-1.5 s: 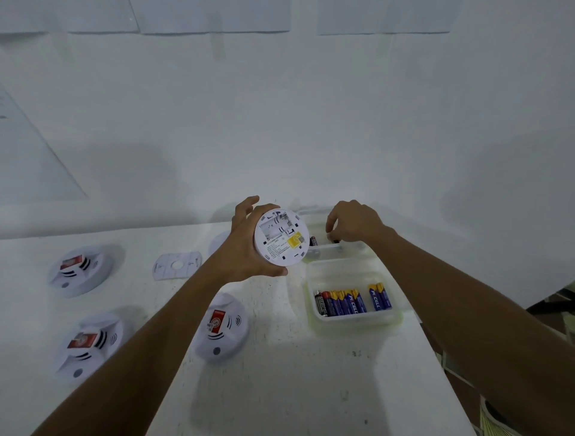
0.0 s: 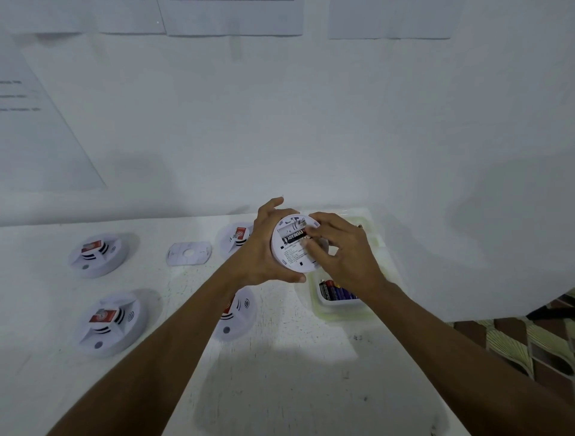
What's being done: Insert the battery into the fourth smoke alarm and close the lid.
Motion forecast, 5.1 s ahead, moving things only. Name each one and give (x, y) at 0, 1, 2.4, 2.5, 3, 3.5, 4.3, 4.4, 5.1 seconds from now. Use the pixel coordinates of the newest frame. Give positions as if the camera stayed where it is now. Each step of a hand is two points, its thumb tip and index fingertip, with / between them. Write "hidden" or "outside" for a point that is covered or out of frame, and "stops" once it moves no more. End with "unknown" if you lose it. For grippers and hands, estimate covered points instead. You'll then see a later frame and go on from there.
white round smoke alarm: (296, 243) (283, 229) (275, 263) (258, 261) (153, 252) (115, 252) (163, 255) (171, 254) (166, 252)
white flat plastic lid: (189, 253) (189, 253) (189, 253) (189, 253) (186, 254) (183, 254) (176, 249) (180, 251) (175, 249)
black AA battery: (294, 236) (280, 223) (271, 255) (254, 254) (150, 244) (111, 246) hidden hidden hidden
black AA battery: hidden (321, 233) (270, 245) (254, 244) (147, 236) (108, 238) hidden hidden hidden
left hand: (310, 279)/(300, 213) (289, 265)/(281, 205) (291, 304)/(281, 223) (273, 302)/(264, 221) (155, 294)/(157, 223) (110, 291)/(120, 226) (164, 296)/(167, 223) (172, 296)/(174, 222) (174, 288)/(175, 222)
right hand: (306, 239)/(306, 229) (321, 229)/(320, 225) (263, 244)/(286, 214) (253, 240)/(275, 214) (187, 227)/(195, 218) (180, 265)/(177, 237) (182, 242)/(187, 222) (188, 244)/(184, 232) (148, 263)/(175, 234)

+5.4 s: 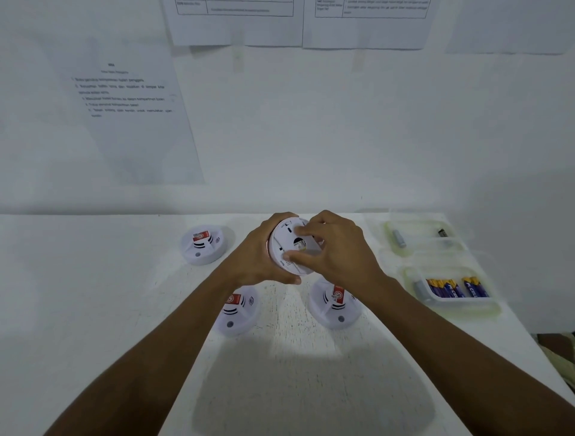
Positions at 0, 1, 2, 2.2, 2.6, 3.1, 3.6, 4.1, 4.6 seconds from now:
white round smoke alarm: (294, 245) (288, 248) (302, 241) (297, 234) (296, 237) (295, 236) (297, 234) (295, 236) (290, 238)
left hand: (306, 276)/(300, 221) (301, 277)/(291, 225) (291, 241)/(289, 209) (288, 242)/(285, 214) (287, 245)/(283, 216) (287, 243)/(283, 216) (288, 243)/(285, 216) (285, 244)/(283, 217) (280, 244)/(279, 218)
right hand: (284, 252)/(294, 227) (280, 239)/(296, 224) (318, 216)/(317, 207) (309, 244)/(312, 224) (295, 253)/(307, 221) (295, 252)/(305, 222) (295, 250)/(307, 220) (308, 241)/(306, 223) (302, 244)/(303, 222)

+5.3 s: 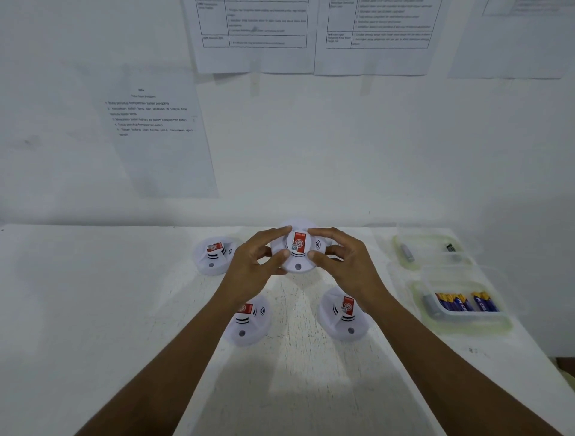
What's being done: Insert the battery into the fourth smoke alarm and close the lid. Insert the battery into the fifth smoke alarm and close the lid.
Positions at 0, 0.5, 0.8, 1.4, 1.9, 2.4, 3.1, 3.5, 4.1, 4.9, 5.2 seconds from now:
white round smoke alarm: (298, 245) (299, 243) (298, 243) (296, 245) (292, 245) (280, 257) (273, 252) stops
white round smoke alarm: (341, 248) (341, 248) (341, 248) (341, 248) (341, 248) (341, 248) (341, 248) (344, 251) (356, 243) (359, 258) (364, 259)
white flat plastic lid: hidden hidden hidden hidden hidden hidden hidden hidden (355, 241) (356, 256) (358, 255)
left hand: (288, 251)/(288, 228) (288, 248)/(288, 225) (288, 250)/(287, 226) (288, 252)/(286, 226) (286, 254)/(283, 226) (278, 257)/(275, 240) (317, 253)/(314, 231) (335, 265)/(329, 241) (360, 277)/(334, 226) (363, 289)/(355, 233) (375, 284)/(364, 227)
right hand: (309, 251)/(309, 231) (309, 248)/(310, 228) (308, 248)/(309, 228) (303, 251)/(307, 230) (298, 254)/(304, 230) (287, 261)/(286, 244) (346, 239)/(344, 227) (362, 263)/(355, 240) (380, 238)/(373, 222) (384, 254)/(378, 238) (360, 257)/(366, 233)

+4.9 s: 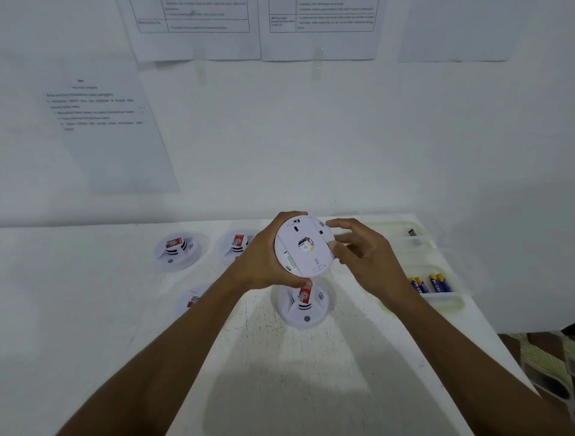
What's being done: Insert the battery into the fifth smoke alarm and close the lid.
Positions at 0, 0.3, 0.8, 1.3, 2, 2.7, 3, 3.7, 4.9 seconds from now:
white round smoke alarm: (305, 246) (305, 247) (301, 241) (293, 240) (284, 241) (348, 255) (362, 260) (375, 253) (406, 258)
white flat plastic lid: (305, 245) (306, 244) (303, 239) (303, 227) (325, 251) stops
blue and yellow AA battery: hidden hidden hidden (286, 229) (277, 229) (344, 240) (355, 245) (367, 248) hidden
blue and yellow AA battery: hidden hidden hidden (289, 235) (280, 235) (351, 246) (363, 252) hidden (397, 251)
left hand: (312, 277)/(306, 221) (319, 271)/(312, 215) (308, 271)/(300, 215) (303, 266)/(294, 220) (290, 272)/(284, 216) (360, 289)/(358, 223) (375, 294)/(373, 226) (384, 288)/(380, 222) (410, 298)/(402, 231)
right hand: (332, 241)/(326, 226) (307, 246)/(315, 221) (292, 255)/(303, 213) (311, 238)/(306, 212) (327, 231)/(321, 225) (336, 248)/(354, 237) (345, 251)/(368, 234) (364, 250)/(358, 236) (440, 244)/(437, 244)

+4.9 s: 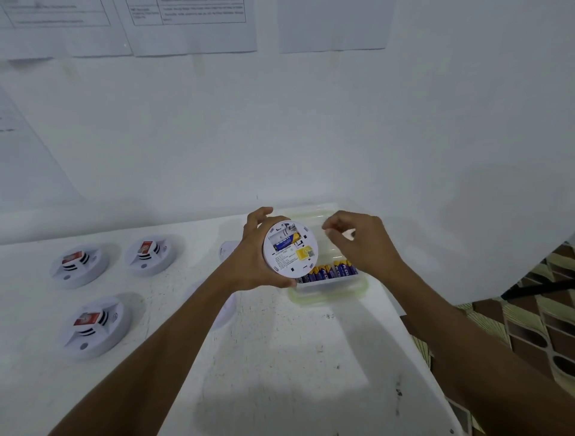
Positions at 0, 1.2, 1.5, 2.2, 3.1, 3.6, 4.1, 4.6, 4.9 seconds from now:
white round smoke alarm: (290, 248) (298, 245) (284, 242) (268, 224) (253, 223) (260, 224) (262, 223) (269, 226) (265, 226)
blue and yellow AA battery: (286, 242) (298, 233) (331, 252) (335, 270) stops
black AA battery: hidden hidden hidden (329, 220) (329, 220) (292, 227) (294, 210) (270, 216) (262, 222)
left hand: (298, 287)/(291, 222) (310, 277)/(301, 217) (293, 279)/(284, 216) (277, 258)/(267, 202) (262, 254)/(250, 201) (268, 255)/(256, 203) (270, 254)/(257, 202) (279, 258)/(269, 203) (278, 259)/(266, 199)
right hand: (329, 230)/(325, 231) (309, 224)/(314, 222) (331, 237)/(333, 238) (340, 211)/(336, 209) (318, 207)/(314, 203) (291, 227)/(288, 224) (296, 203)/(296, 199) (280, 208)/(282, 206) (273, 214)/(275, 212)

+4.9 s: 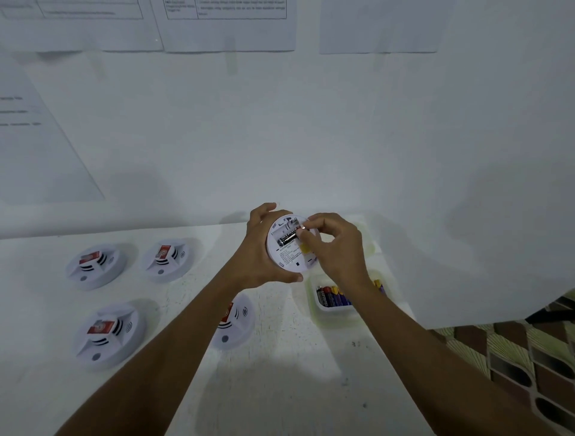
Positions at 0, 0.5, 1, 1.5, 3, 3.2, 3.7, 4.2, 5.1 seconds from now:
white round smoke alarm: (293, 243) (279, 238) (271, 240) (273, 242) (202, 251) (198, 254) (202, 256) (220, 251) (209, 256)
white flat plastic lid: (250, 260) (250, 260) (250, 260) (250, 260) (250, 260) (250, 260) (255, 255) (220, 249) (208, 254)
black AA battery: (289, 237) (275, 232) (268, 233) (270, 235) (197, 244) (193, 247) (197, 249) hidden hidden
black AA battery: (311, 241) (311, 241) (311, 242) (299, 218) (195, 237) (192, 240) (195, 242) hidden hidden
left hand: (305, 279)/(296, 213) (288, 274)/(277, 213) (280, 273)/(270, 215) (282, 275)/(272, 218) (205, 288)/(205, 226) (201, 291)/(201, 229) (208, 294)/(204, 231) (231, 285)/(219, 219) (223, 281)/(218, 227)
right hand: (301, 229)/(303, 226) (313, 223)/(306, 216) (311, 242)/(308, 239) (302, 214)/(301, 208) (252, 264)/(251, 244) (255, 274)/(248, 247) (271, 245)/(269, 228) (238, 240)/(238, 230) (202, 257)/(223, 234)

